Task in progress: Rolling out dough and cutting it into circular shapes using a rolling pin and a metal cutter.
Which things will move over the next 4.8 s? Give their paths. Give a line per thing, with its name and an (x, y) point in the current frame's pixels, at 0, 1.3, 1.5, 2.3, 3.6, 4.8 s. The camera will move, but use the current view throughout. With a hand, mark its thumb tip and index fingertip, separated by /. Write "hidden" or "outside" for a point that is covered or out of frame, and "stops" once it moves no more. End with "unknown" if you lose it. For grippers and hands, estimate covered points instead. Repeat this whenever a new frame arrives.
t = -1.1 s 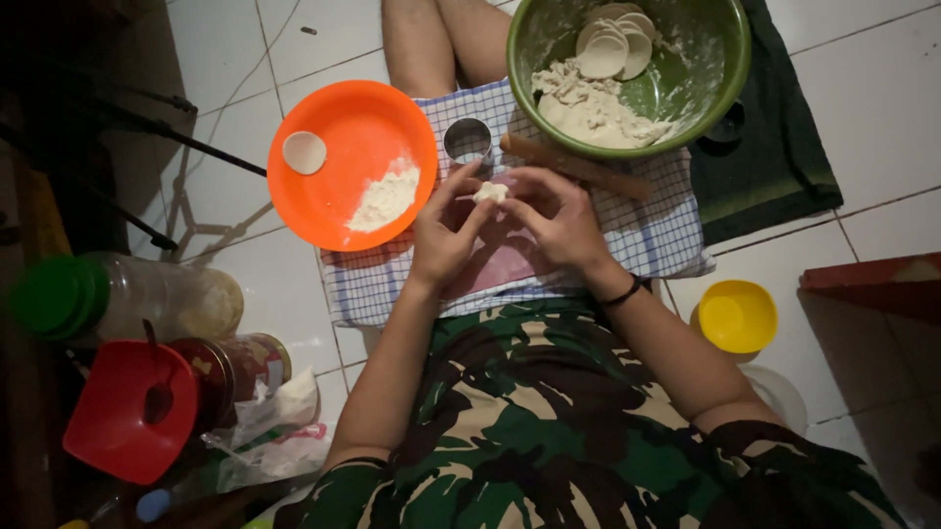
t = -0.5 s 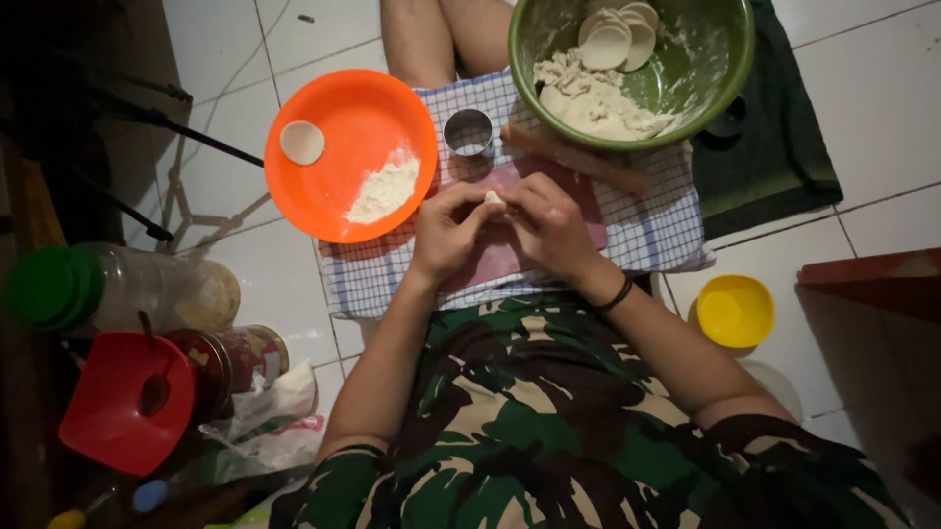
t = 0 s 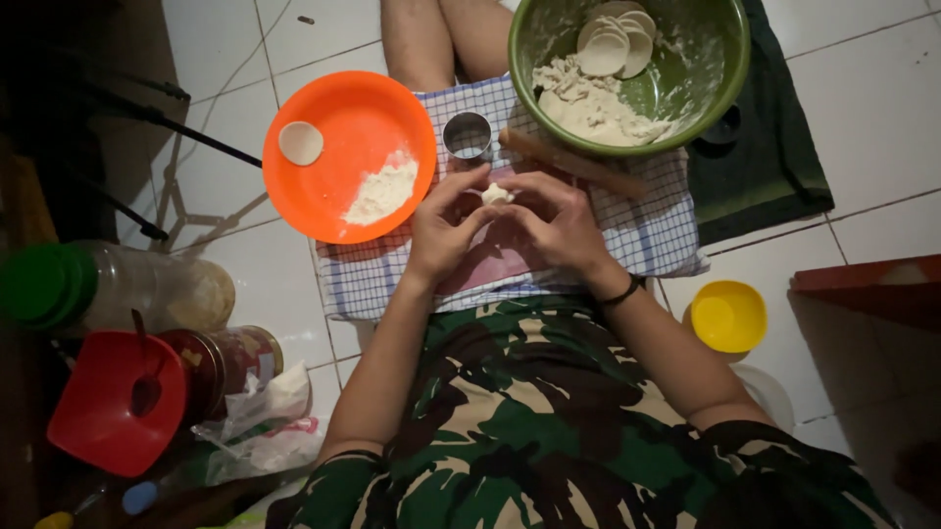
left hand: (500, 208)/(487, 166) (495, 207)/(488, 188) (495, 211)/(491, 194) stops

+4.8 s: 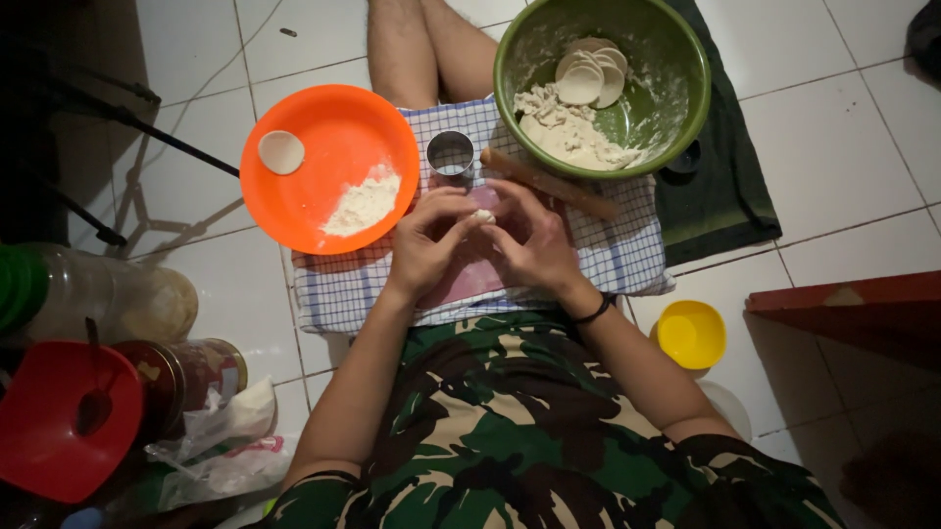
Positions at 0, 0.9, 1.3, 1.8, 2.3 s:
right hand: (480, 233)/(487, 182) (471, 233)/(472, 198) (484, 235)/(480, 214) (483, 234)/(482, 213) (488, 229)/(484, 207)

